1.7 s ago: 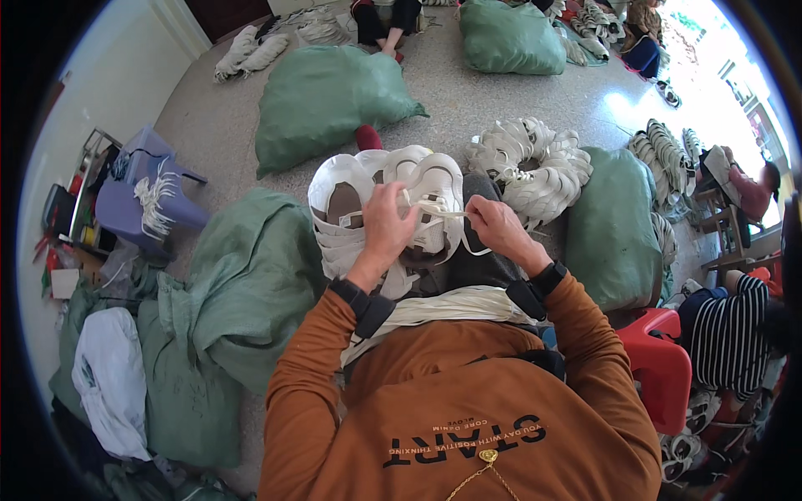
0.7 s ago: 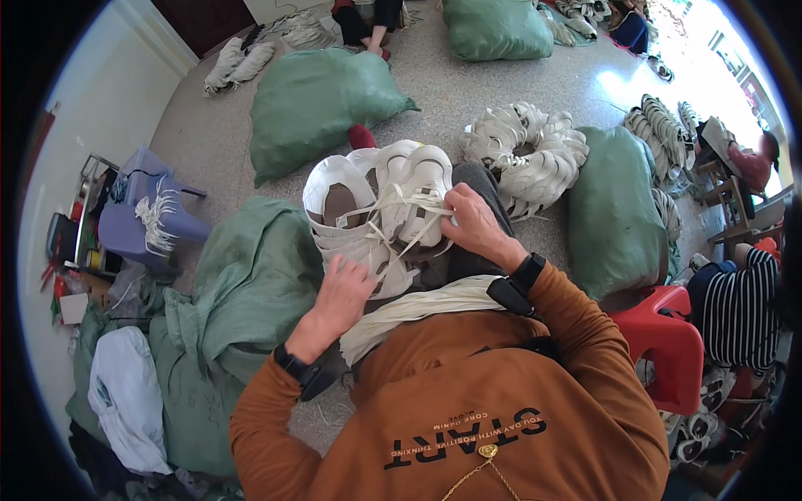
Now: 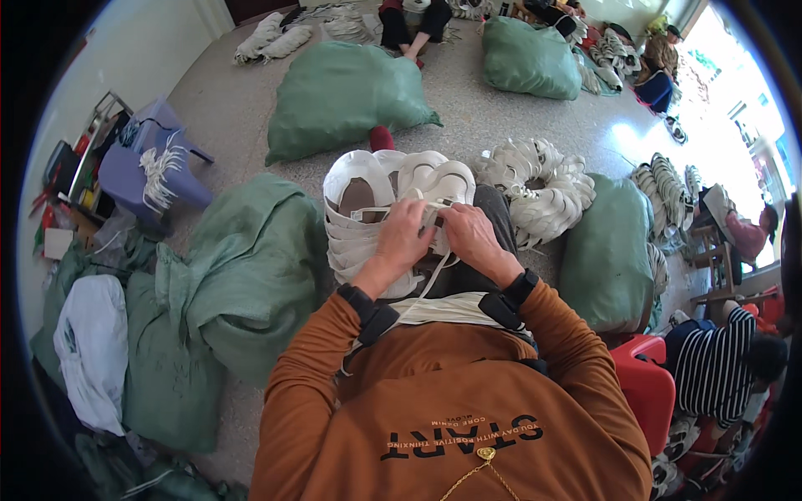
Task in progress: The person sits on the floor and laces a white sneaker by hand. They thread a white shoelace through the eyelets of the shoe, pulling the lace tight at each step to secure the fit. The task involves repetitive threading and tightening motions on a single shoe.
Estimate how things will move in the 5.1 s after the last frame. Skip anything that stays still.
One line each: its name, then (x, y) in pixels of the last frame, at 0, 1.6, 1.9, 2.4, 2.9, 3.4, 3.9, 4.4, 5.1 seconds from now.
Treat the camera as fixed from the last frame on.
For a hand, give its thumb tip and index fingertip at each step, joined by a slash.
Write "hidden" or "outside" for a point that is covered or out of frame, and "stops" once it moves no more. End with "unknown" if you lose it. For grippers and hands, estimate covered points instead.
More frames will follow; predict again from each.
white shoelace: (436, 213) (429, 211) (431, 210) (430, 209) (461, 222) (442, 219) (443, 223) (447, 228) (445, 230)
left hand: (431, 224)/(427, 203) (418, 219)/(419, 211) (421, 215)/(421, 211) (420, 214)/(422, 212) (430, 220)/(427, 215) (429, 203)/(429, 204) (427, 213)/(420, 225) (431, 233)/(419, 229) (425, 241)/(419, 235)
right hand: (449, 224)/(443, 220) (436, 223)/(441, 219) (437, 220)/(443, 217) (434, 215)/(441, 215) (573, 294)/(578, 296) (454, 235)/(468, 225) (453, 241)/(472, 240) (482, 250)/(483, 251) (466, 233)/(462, 236)

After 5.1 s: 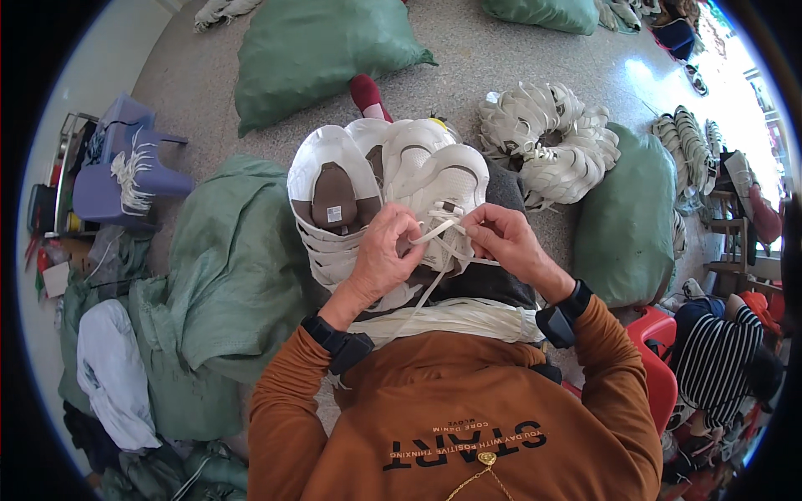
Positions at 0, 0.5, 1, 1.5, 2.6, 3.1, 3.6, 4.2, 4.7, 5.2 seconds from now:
left hand: (419, 242)/(411, 237) (436, 230)/(438, 216) (430, 228)/(436, 215) (418, 217)/(425, 207) (430, 219)/(430, 208) (433, 220)/(437, 211) (433, 220)/(435, 212) (431, 225)/(434, 214) (433, 221)/(435, 210) (410, 243)/(405, 235)
right hand: (470, 233)/(465, 235) (464, 232)/(461, 229) (469, 232)/(462, 224) (456, 237)/(454, 233) (457, 231)/(462, 225) (460, 237)/(464, 231) (468, 237)/(465, 229) (466, 257)/(466, 254) (472, 244)/(482, 241) (447, 265)/(469, 236)

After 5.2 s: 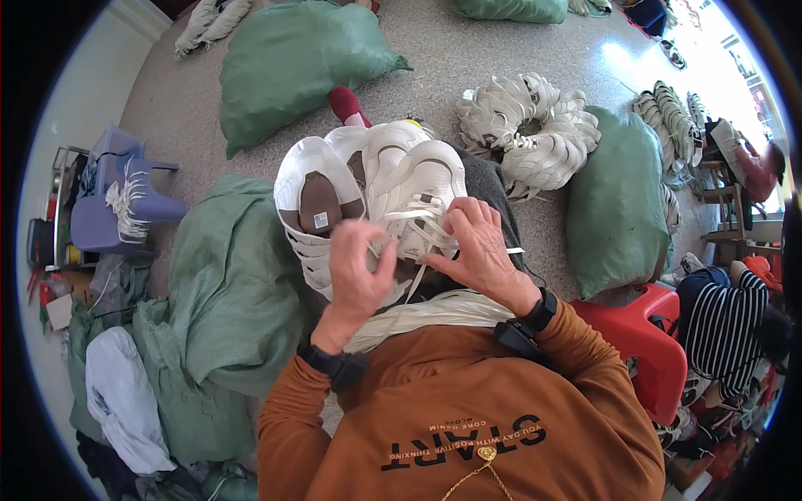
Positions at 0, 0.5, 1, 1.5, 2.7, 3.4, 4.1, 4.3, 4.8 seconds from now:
white sneaker upper: (424, 202) (417, 205) (418, 204) (425, 199) (420, 200) (437, 211) stops
white shoelace: (424, 218) (419, 221) (420, 217) (429, 212) (421, 218) (427, 230) (426, 220) (445, 225) (435, 222)
left hand: (393, 239)/(387, 232) (378, 278)/(373, 278) (375, 257)/(364, 247) (398, 203)/(395, 198) (400, 234)/(402, 235) (428, 233)/(434, 224) stops
right hand: (432, 258)/(450, 227) (447, 240)/(453, 215) (444, 239)/(455, 216) (483, 250)/(491, 255) (458, 232)/(462, 226) (449, 259)/(452, 264) (442, 235)/(449, 236) (502, 242)/(506, 246) (473, 206)/(476, 207)

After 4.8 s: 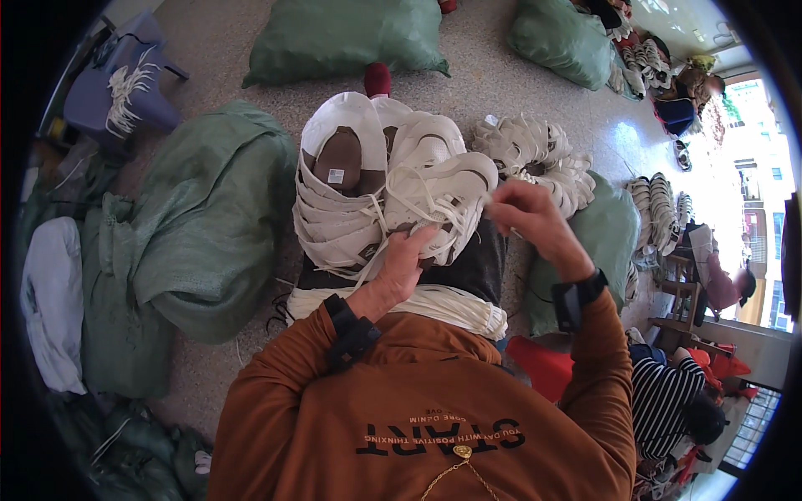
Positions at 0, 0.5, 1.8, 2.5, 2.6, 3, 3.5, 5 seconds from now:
white shoelace: (450, 215) (438, 208) (446, 216) (446, 216) (446, 216) (449, 226) (463, 229) (451, 223)
left hand: (434, 225)/(438, 215) (441, 228)/(439, 213) (436, 230)/(441, 223) (427, 257)/(431, 258) (418, 268)/(416, 274) (412, 258)/(417, 255) (419, 245)/(420, 230) (440, 239)/(439, 229)
right hand: (490, 214)/(492, 216) (448, 217)/(449, 216) (480, 254)/(484, 261) (463, 242)/(462, 252) (465, 238)/(457, 253) (490, 256)/(489, 259) (583, 264)/(581, 257) (467, 256)/(466, 250)

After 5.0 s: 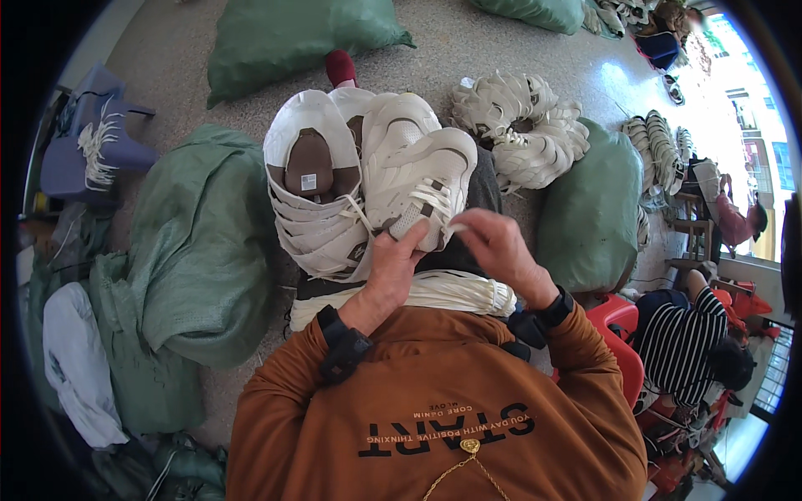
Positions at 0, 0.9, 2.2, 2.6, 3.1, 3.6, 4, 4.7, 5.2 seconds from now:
white shoelace: (435, 204) (436, 203) (436, 198) (434, 196) (431, 195) (446, 257) (434, 204) (427, 202) (434, 194)
left hand: (427, 224)/(425, 212) (428, 223)/(427, 211) (408, 218)/(421, 211) (411, 220)/(422, 211) (420, 224)/(425, 214) (430, 237)/(432, 231) (407, 213)/(416, 200) (293, 179)/(297, 176) (175, 129)/(178, 125)
right hand: (458, 237)/(457, 230) (474, 199)/(461, 211) (443, 221)/(442, 224) (440, 219)/(442, 226) (440, 214)/(442, 212) (412, 196)/(415, 190) (409, 101)/(394, 107) (469, 244)/(469, 246) (617, 223)/(609, 242)

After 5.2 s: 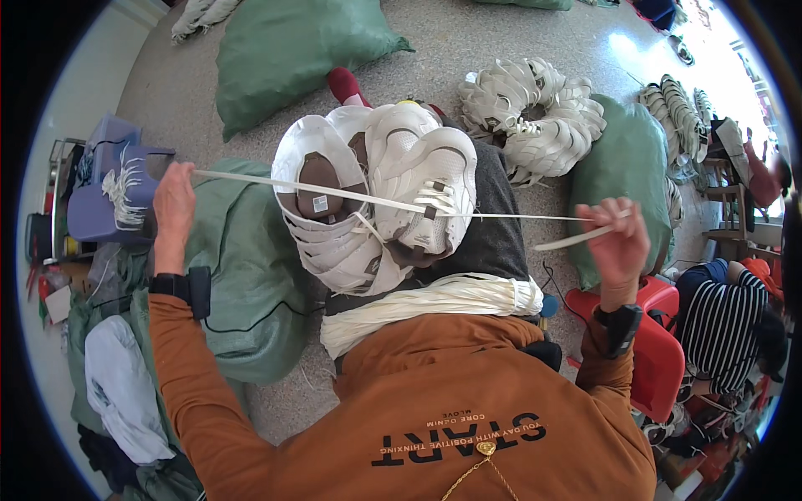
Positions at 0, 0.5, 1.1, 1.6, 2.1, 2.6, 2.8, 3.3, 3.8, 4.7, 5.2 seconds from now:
white sneaker upper: (435, 195) (437, 197) (435, 197) (435, 196) (437, 193) (439, 193) (437, 193) (434, 190) (433, 192) (426, 190) (427, 180)
white shoelace: (432, 203) (436, 207) (435, 206) (435, 207) (432, 205) (435, 204) (434, 203) (431, 204) (435, 204) (424, 194) (415, 181)
left hand: (189, 172)/(192, 167) (380, 226)/(386, 221) (397, 212)/(399, 214) (405, 207)/(400, 203) (446, 247)/(443, 226) (444, 238)/(449, 225) (444, 228)/(450, 222) (367, 231)/(371, 232) (403, 226)/(407, 224) (403, 227)/(394, 207) (396, 201)/(396, 192)
right hand: (635, 205)/(629, 228) (635, 194)/(628, 188) (478, 245)/(475, 249) (472, 243)/(470, 243) (467, 233)/(466, 229) (466, 230)/(469, 225) (449, 248)/(464, 229) (452, 233)/(463, 213) (461, 209)/(463, 205) (447, 210)/(449, 201) (415, 202)/(422, 202)

